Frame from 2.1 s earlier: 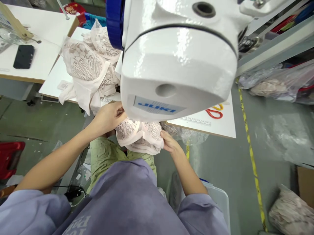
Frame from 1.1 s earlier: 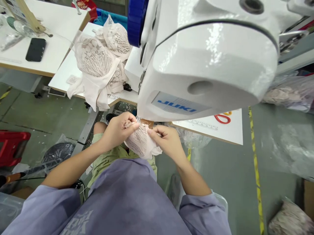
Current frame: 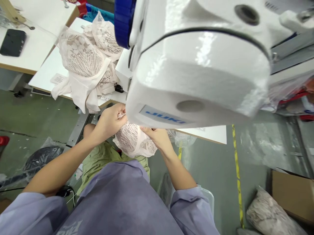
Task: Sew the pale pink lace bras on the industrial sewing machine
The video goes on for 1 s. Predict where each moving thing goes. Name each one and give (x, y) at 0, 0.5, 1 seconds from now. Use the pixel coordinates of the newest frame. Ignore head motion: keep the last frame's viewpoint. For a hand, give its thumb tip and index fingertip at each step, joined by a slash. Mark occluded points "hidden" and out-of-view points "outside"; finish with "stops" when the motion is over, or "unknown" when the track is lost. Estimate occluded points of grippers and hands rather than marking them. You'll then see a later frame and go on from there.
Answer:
left hand: (124, 116)/(125, 116) (129, 148)/(119, 128) unknown
right hand: (140, 127)/(139, 125) (145, 128)/(149, 135) (154, 137)/(157, 145)

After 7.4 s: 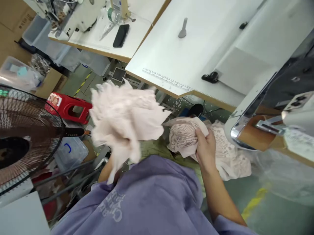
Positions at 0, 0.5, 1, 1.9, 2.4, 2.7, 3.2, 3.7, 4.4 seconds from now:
stack of pale pink lace bras: hidden (151, 133) (153, 131) (157, 129) stops
pale pink lace bra: hidden hidden hidden (272, 212) (256, 179) (259, 154) (257, 153) (243, 149) (258, 162)
right hand: (197, 129)/(196, 127) (160, 134)/(163, 134) (178, 134)/(174, 129) outside/(210, 208) (271, 157)/(256, 164) (286, 137)/(269, 147) (279, 133)/(261, 136) (239, 165)/(225, 158) (268, 227)/(253, 223)

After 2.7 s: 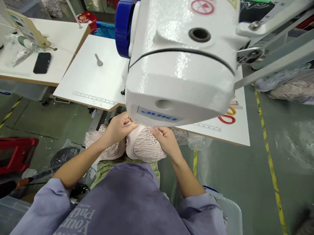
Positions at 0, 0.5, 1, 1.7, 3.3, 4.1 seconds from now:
pale pink lace bra: (145, 143) (146, 142) (146, 141) (147, 148) (148, 154) (146, 159)
left hand: (135, 125)/(130, 126) (135, 122)/(130, 124) (131, 122)/(128, 124) (163, 203)/(169, 182) (141, 152)/(138, 158) (142, 157)/(136, 161)
right hand: (151, 129)/(152, 136) (151, 127)/(151, 130) (151, 152)/(148, 150) (153, 188)/(153, 190) unknown

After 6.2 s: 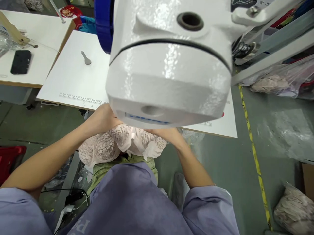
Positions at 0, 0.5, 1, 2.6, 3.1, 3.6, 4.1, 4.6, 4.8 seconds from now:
stack of pale pink lace bras: (100, 148) (100, 148) (100, 148) (100, 148) (100, 148) (100, 148) (96, 153) (91, 154) (94, 151)
pale pink lace bra: (137, 140) (132, 144) (152, 151) (144, 144) (141, 152) (140, 151) (132, 149) (158, 158) (158, 158)
pale pink lace bra: hidden hidden hidden hidden hidden hidden hidden (106, 169) (121, 181)
right hand: (143, 128)/(145, 122) (149, 138)/(144, 134) (169, 141)/(158, 143) (143, 127)/(149, 135) (151, 134)/(153, 141) (178, 142)/(179, 148) (137, 147)/(145, 135) (104, 189)/(109, 177) (119, 203)/(126, 193)

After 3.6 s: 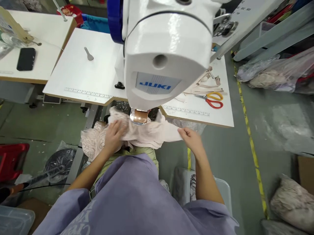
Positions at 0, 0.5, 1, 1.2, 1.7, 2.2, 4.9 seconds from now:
stack of pale pink lace bras: (96, 141) (99, 144) (97, 141) (101, 132) stops
pale pink lace bra: (143, 131) (135, 136) (160, 132) (160, 132) (160, 132) hidden hidden
pale pink lace bra: hidden hidden (111, 156) (126, 163) (144, 150) (141, 132) (142, 127)
left hand: (120, 134)/(126, 127) (91, 143)/(90, 143) (105, 155)/(101, 162) (120, 143)/(121, 145) (147, 145)/(136, 150) (133, 113)/(129, 116) (129, 110)/(124, 110)
right hand: (178, 130)/(179, 136) (139, 138)/(146, 127) (110, 172)/(114, 163) (126, 178)/(131, 173) (146, 150)/(144, 137) (143, 115)/(147, 123) (144, 116)/(143, 115)

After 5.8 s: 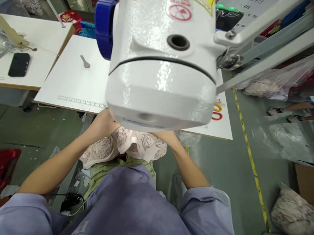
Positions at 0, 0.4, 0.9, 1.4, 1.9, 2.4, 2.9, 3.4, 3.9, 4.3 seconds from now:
stack of pale pink lace bras: (100, 150) (100, 150) (100, 150) (100, 150) (100, 150) (100, 150) (100, 150) (100, 150) (100, 150) (70, 180)
pale pink lace bra: (138, 143) (136, 143) (151, 144) (137, 157) (135, 145) (138, 144) (138, 142) (142, 149) (139, 152) (130, 150)
right hand: (143, 128)/(145, 126) (154, 137)/(143, 135) (170, 138)/(169, 136) (139, 140)/(144, 148) (138, 132)/(139, 128) (143, 132)/(151, 140) (148, 139)/(149, 143) (176, 150)/(175, 155) (135, 152)/(143, 141) (126, 147)/(136, 135)

